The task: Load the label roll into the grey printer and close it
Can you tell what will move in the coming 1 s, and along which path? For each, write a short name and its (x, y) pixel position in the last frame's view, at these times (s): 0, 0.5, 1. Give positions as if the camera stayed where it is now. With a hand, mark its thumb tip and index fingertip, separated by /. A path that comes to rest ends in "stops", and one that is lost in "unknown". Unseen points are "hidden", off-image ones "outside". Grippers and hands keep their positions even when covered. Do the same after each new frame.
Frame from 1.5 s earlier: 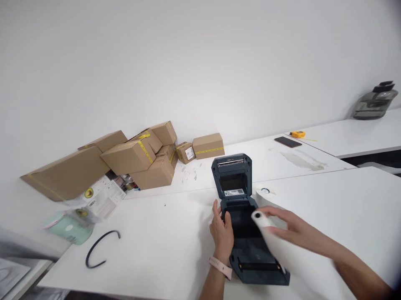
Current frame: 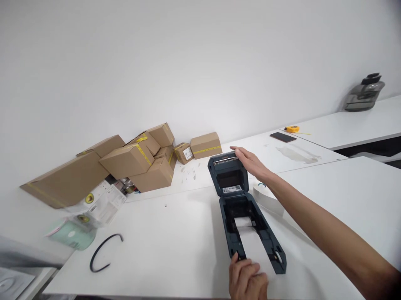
white label roll: (246, 227) (259, 262) hidden
grey label printer: (244, 216) (251, 226) (250, 233)
left hand: (257, 278)/(267, 280) (254, 280)/(265, 284) (258, 283)/(249, 270)
right hand: (236, 149)/(230, 148) (269, 233)/(260, 224) (270, 244)/(272, 225)

